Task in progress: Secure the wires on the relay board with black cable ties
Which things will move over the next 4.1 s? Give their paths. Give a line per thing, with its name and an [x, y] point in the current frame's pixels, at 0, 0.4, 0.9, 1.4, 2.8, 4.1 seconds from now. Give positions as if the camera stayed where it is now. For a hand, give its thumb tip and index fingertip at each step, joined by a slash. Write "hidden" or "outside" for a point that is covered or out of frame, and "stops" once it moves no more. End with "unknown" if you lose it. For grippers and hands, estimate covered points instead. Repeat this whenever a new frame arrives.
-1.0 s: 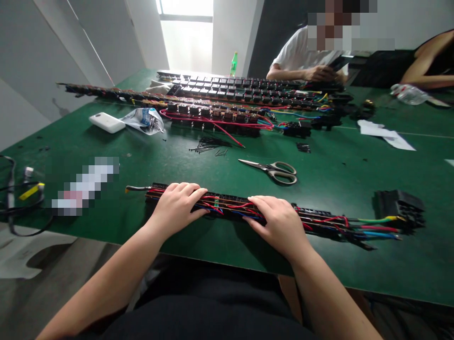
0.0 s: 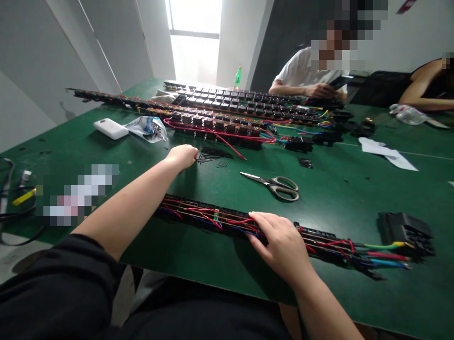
black cable tie: [201, 159] [201, 161] [227, 200] [241, 239] [245, 242] [249, 250]
left hand: [198, 163]/[196, 156] [196, 162]/[193, 154] [209, 211]/[208, 212] [232, 243]/[233, 247] [236, 237]/[240, 238] [241, 242]/[246, 247]
right hand: [252, 229]/[251, 214] [251, 229]/[250, 213] [242, 232]/[240, 215] [241, 252]/[232, 244] [246, 249]/[246, 242] [253, 255]/[252, 258]

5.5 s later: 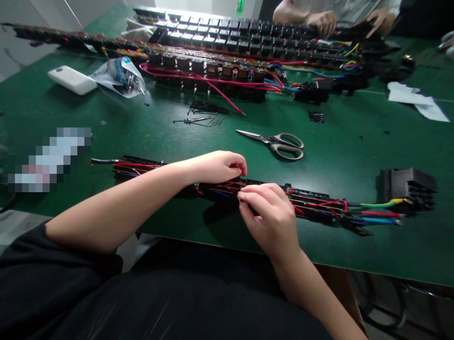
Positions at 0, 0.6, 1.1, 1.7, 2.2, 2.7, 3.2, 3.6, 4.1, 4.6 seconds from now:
black cable tie: [240, 187] [244, 181] [244, 181] [247, 180] [248, 180] [248, 176] stops
left hand: [237, 170]/[244, 177] [239, 171]/[247, 175] [241, 174]/[252, 166] [241, 177]/[246, 176] [241, 177]/[247, 176] [239, 177]/[246, 174] [241, 177]/[246, 172] [240, 175]/[244, 172] stops
right hand: [244, 195]/[237, 201] [246, 189]/[243, 197] [248, 184]/[247, 188] [251, 182]/[251, 184] [252, 182]/[251, 185] [253, 176]/[251, 179] [251, 176]/[251, 179] [251, 176]/[250, 175] [252, 177]/[248, 178] [254, 176]/[248, 178]

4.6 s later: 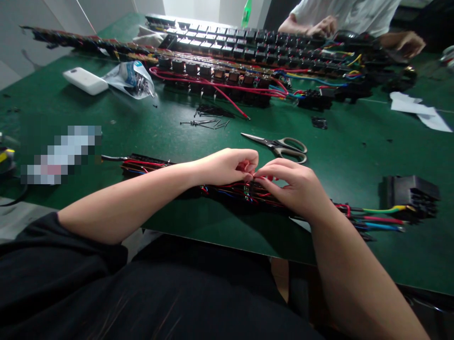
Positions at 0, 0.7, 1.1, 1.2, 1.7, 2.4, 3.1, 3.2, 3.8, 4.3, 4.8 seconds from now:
left hand: [246, 177]/[246, 174] [243, 177]/[248, 175] [245, 177]/[251, 176] [245, 178]/[252, 176] [241, 178]/[253, 176] [241, 180]/[252, 179] [244, 180]/[253, 180] [244, 180]/[252, 181] [245, 180]/[252, 181] [249, 180]/[251, 179] [247, 173]/[251, 176]
right hand: [258, 178]/[252, 180] [257, 178]/[254, 179] [259, 178]/[255, 180] [259, 178]/[254, 180] [259, 180]/[257, 181] [264, 179]/[261, 181] [263, 180]/[260, 182] [263, 181]/[260, 182] [264, 179]/[260, 181] [262, 178]/[258, 178] [260, 182]/[254, 184]

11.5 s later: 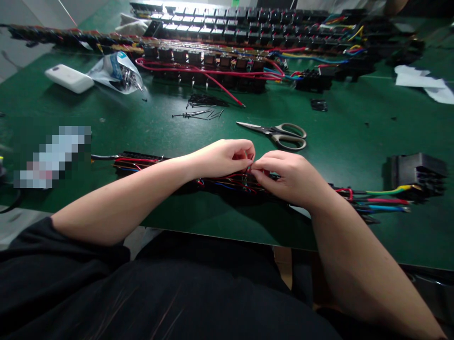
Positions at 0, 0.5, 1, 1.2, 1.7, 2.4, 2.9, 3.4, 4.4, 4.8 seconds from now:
black cable tie: [250, 166] [251, 167] [250, 167] [250, 167] [250, 167] [247, 168] [248, 169] [247, 168] [241, 164] [243, 162]
scissors with gray and black handles: [273, 133] [273, 133] [273, 133] [273, 133] [273, 133] [273, 133] [279, 142] [276, 145] [294, 149] [295, 158]
left hand: [247, 163]/[248, 165] [248, 163]/[248, 165] [249, 163]/[248, 165] [249, 163]/[248, 165] [249, 163]/[247, 165] [247, 162]/[247, 164] [251, 161]/[248, 163] [250, 160]/[248, 163] [241, 154]/[241, 157] [244, 153]/[242, 156]
right hand: [255, 171]/[250, 177] [254, 172]/[252, 178] [253, 173]/[255, 180] [253, 173]/[256, 180] [254, 173]/[256, 180] [282, 151]/[280, 149] [279, 148]/[290, 138] [282, 156]/[286, 149] [298, 160]/[295, 153] [290, 176]/[296, 164]

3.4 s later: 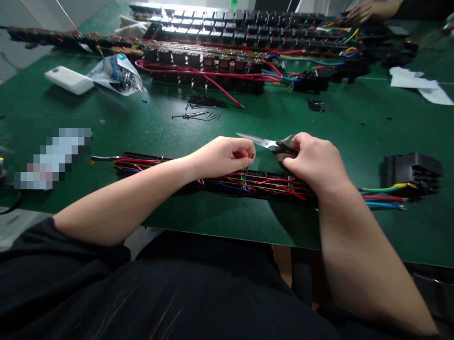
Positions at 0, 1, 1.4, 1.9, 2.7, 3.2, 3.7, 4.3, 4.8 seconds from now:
black cable tie: [247, 168] [241, 163] [243, 161] [246, 163] [243, 165] [243, 167] [243, 164] [245, 163] [238, 138]
scissors with gray and black handles: [275, 145] [292, 148] [294, 158] [299, 183] [268, 186] [266, 187] [265, 183] [267, 183] [298, 150]
left hand: [250, 160]/[247, 163] [240, 154]/[241, 157] [243, 153]/[241, 156] [249, 154]/[246, 157] [249, 159]/[247, 163] [249, 158]/[248, 162] [248, 157]/[247, 160] [248, 156]/[247, 160] [234, 129]/[234, 134]
right hand: [281, 155]/[285, 149] [297, 160]/[294, 152] [289, 175]/[294, 163] [315, 198]/[314, 194] [260, 206]/[289, 194] [254, 206]/[284, 187] [253, 203]/[282, 187] [257, 199]/[284, 187] [293, 162]/[317, 164]

